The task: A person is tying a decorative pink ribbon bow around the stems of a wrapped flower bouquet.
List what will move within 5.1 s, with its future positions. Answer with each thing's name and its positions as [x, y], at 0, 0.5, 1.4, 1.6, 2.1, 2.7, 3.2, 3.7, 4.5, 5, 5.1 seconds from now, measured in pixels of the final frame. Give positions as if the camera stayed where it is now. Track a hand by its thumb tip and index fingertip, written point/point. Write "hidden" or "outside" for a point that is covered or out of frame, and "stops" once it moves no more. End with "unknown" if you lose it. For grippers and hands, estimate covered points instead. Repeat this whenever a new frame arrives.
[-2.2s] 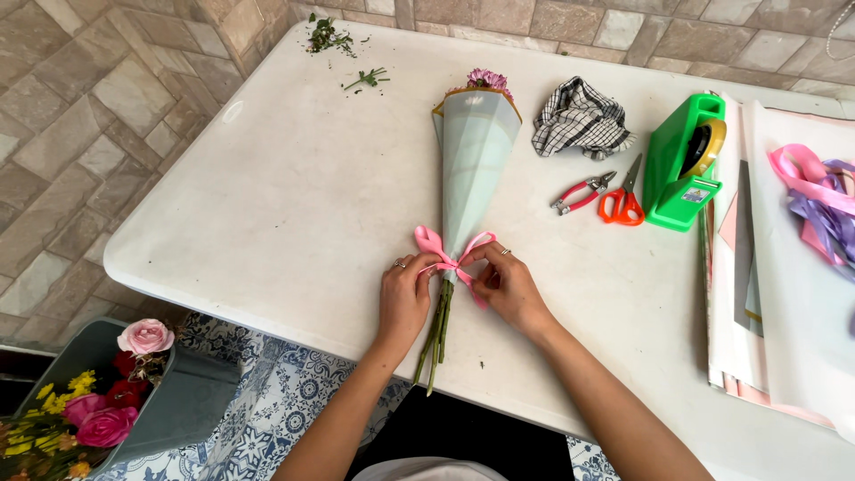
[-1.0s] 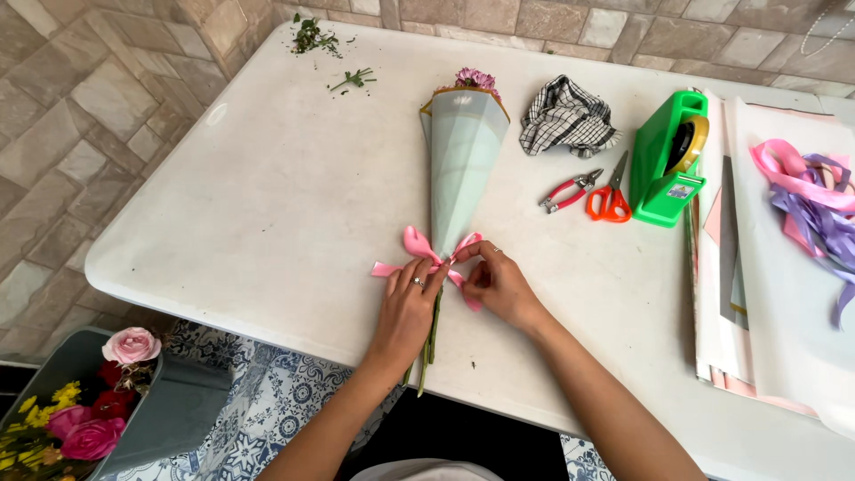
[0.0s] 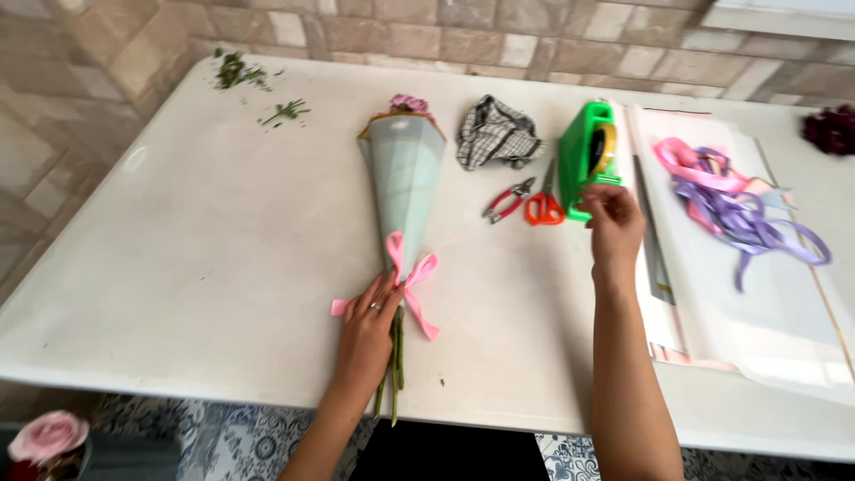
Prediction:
left hand: [385, 313]/[405, 288] [376, 315]/[406, 290] [375, 318]/[410, 283] [388, 316]/[412, 288] [401, 315]/[405, 293] [388, 295]/[401, 285] [389, 294]/[397, 271] stops
right hand: [588, 199]/[590, 191] [616, 160]/[613, 178] [605, 189]/[597, 193] [605, 193]/[604, 200] [556, 203]/[558, 205] [398, 300]/[424, 275] [410, 291]/[434, 283] [405, 289]/[423, 286] [402, 291]/[415, 295] [394, 296]/[401, 286] [398, 297]/[403, 284]

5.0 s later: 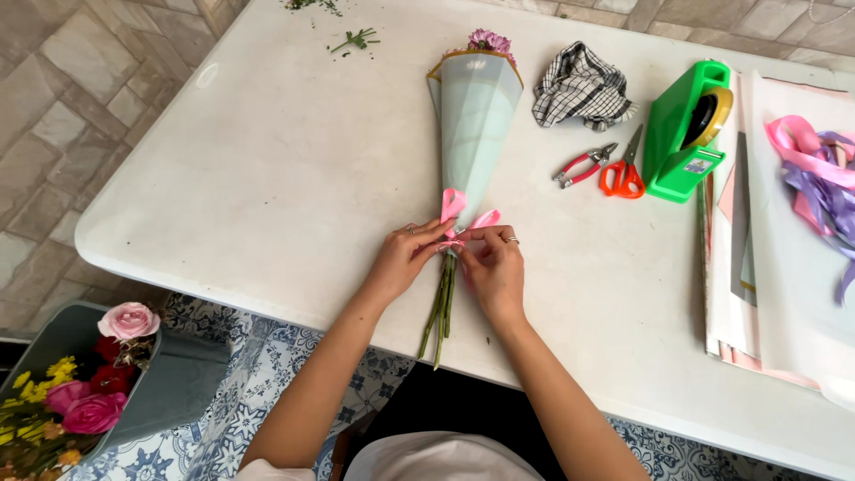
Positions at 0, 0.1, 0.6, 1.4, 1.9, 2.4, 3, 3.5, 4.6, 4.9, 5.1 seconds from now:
flower bouquet wrapped in pale blue paper: [469, 154] [469, 154] [469, 154] [469, 154] [469, 154] [480, 158] [505, 15] outside outside outside outside
pink ribbon bow: [454, 238] [456, 238] [456, 239] [456, 240] [453, 236] [482, 234] [494, 184] [504, 93] [529, 104] [524, 110] [524, 110]
left hand: [444, 246]/[457, 218] [443, 247]/[458, 219] [443, 247]/[456, 221] [416, 246]/[389, 186] [431, 222]/[413, 188] [458, 199]/[448, 161] [488, 104]/[476, 52] [419, 27]/[431, 17] [530, 48]/[528, 47] [535, 57]/[530, 51] [533, 64]/[535, 60]
right hand: [453, 249]/[461, 239] [456, 249]/[463, 237] [454, 254]/[463, 240] [530, 226]/[538, 217] [426, 292]/[465, 294] [465, 266]/[456, 277] [492, 216]/[469, 239] [499, 117]/[479, 136] [515, 126]/[496, 145] stops

